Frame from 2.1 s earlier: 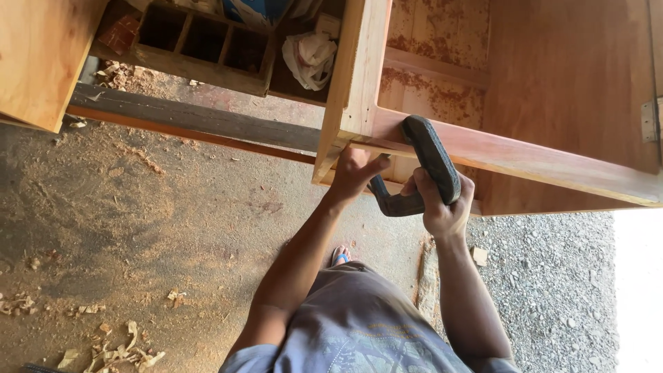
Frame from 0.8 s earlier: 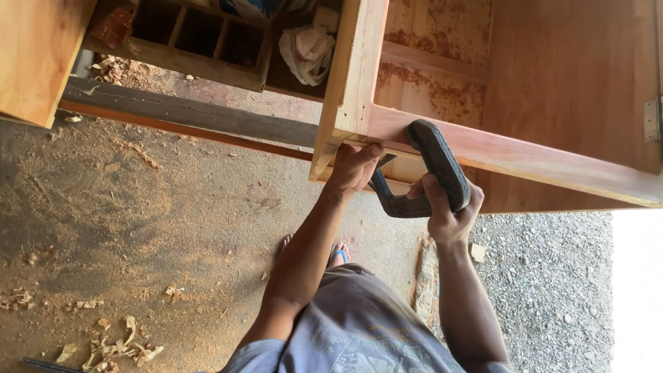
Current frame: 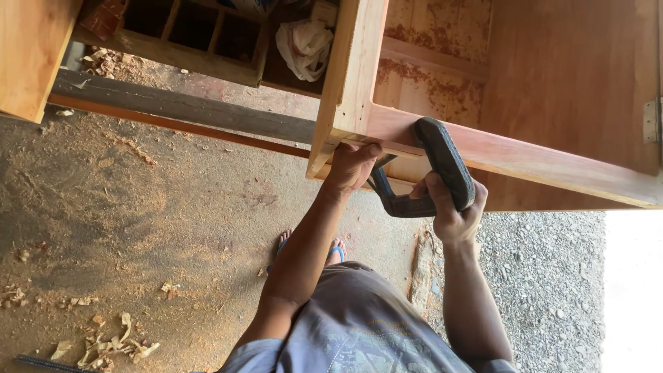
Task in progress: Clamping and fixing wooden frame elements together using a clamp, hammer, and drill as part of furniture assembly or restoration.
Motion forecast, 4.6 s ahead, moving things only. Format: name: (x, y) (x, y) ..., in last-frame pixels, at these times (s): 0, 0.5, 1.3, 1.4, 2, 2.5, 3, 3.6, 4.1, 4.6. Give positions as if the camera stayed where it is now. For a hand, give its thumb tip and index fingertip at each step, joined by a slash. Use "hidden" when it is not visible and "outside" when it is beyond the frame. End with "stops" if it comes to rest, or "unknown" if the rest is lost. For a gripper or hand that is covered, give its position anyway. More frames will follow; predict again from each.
left hand: (376, 149)/(377, 127) (377, 179)/(370, 145) (373, 173)/(370, 170) (371, 172)/(370, 165) (362, 183)/(349, 171) (357, 154)/(382, 172) (370, 157)/(385, 171) (381, 161)/(386, 172) (386, 160)/(392, 167) (376, 150)/(373, 145)

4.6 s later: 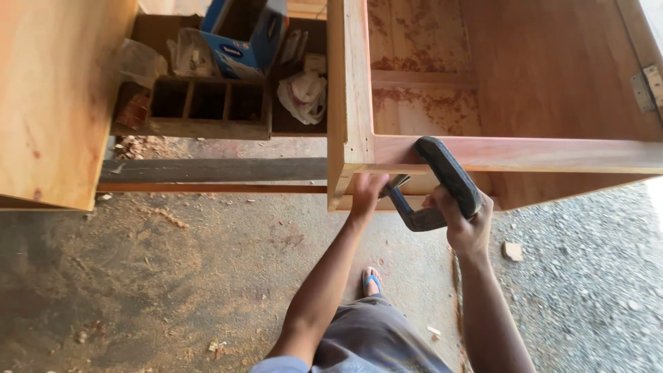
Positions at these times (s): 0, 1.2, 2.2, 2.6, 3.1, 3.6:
left hand: (387, 173)/(382, 169) (397, 160)/(405, 138) (374, 164)/(366, 142) (370, 173)/(381, 167) (452, 285)/(449, 289) (556, 268)/(545, 265)
right hand: (440, 192)/(435, 192) (402, 286)/(401, 276) (415, 289)/(418, 282) (445, 281)/(448, 284) (521, 359)/(519, 367) outside

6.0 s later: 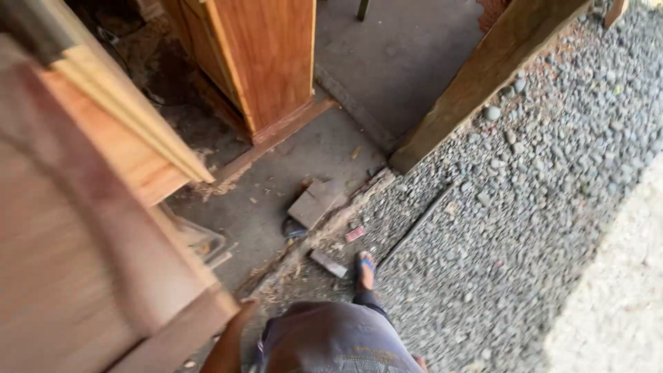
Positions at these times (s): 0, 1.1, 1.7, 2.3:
left hand: (258, 299)/(253, 306) (310, 232)/(309, 238) (317, 270)/(325, 275) (258, 205)/(259, 211)
right hand: (414, 348)/(413, 348) (362, 135)/(362, 132) (278, 50)/(271, 37) (296, 55)/(292, 13)

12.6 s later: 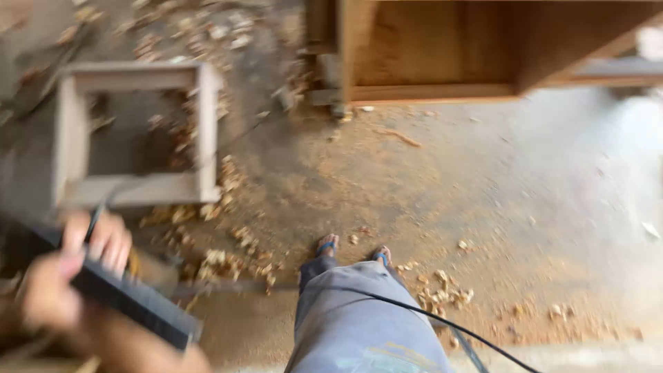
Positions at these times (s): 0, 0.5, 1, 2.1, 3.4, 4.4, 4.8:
black-handled claw hammer: (109, 290) (458, 199) outside outside outside outside outside

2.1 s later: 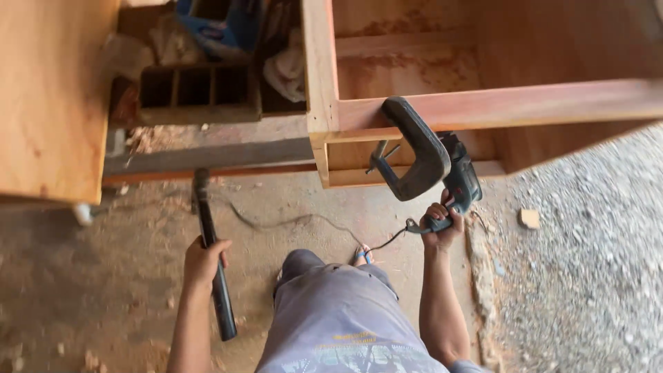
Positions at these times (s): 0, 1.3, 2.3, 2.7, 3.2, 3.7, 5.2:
corded electric drill: (459, 184) (424, 174) stops
black-handled claw hammer: (211, 249) (299, 251) (449, 215) (426, 223) (443, 200) (433, 81) (467, 105)
left hand: (225, 239)/(219, 244) (312, 280)/(294, 277) (321, 154)/(305, 131) (317, 152)/(303, 132) (318, 153)/(286, 128) (351, 132)/(344, 86) (375, 79)/(384, 78)
right hand: (452, 210)/(444, 190) (423, 213)/(436, 208) (432, 189)/(442, 168) (411, 185)/(420, 160) (428, 153)/(431, 137) (423, 89)/(416, 66) (457, 134)/(442, 139)

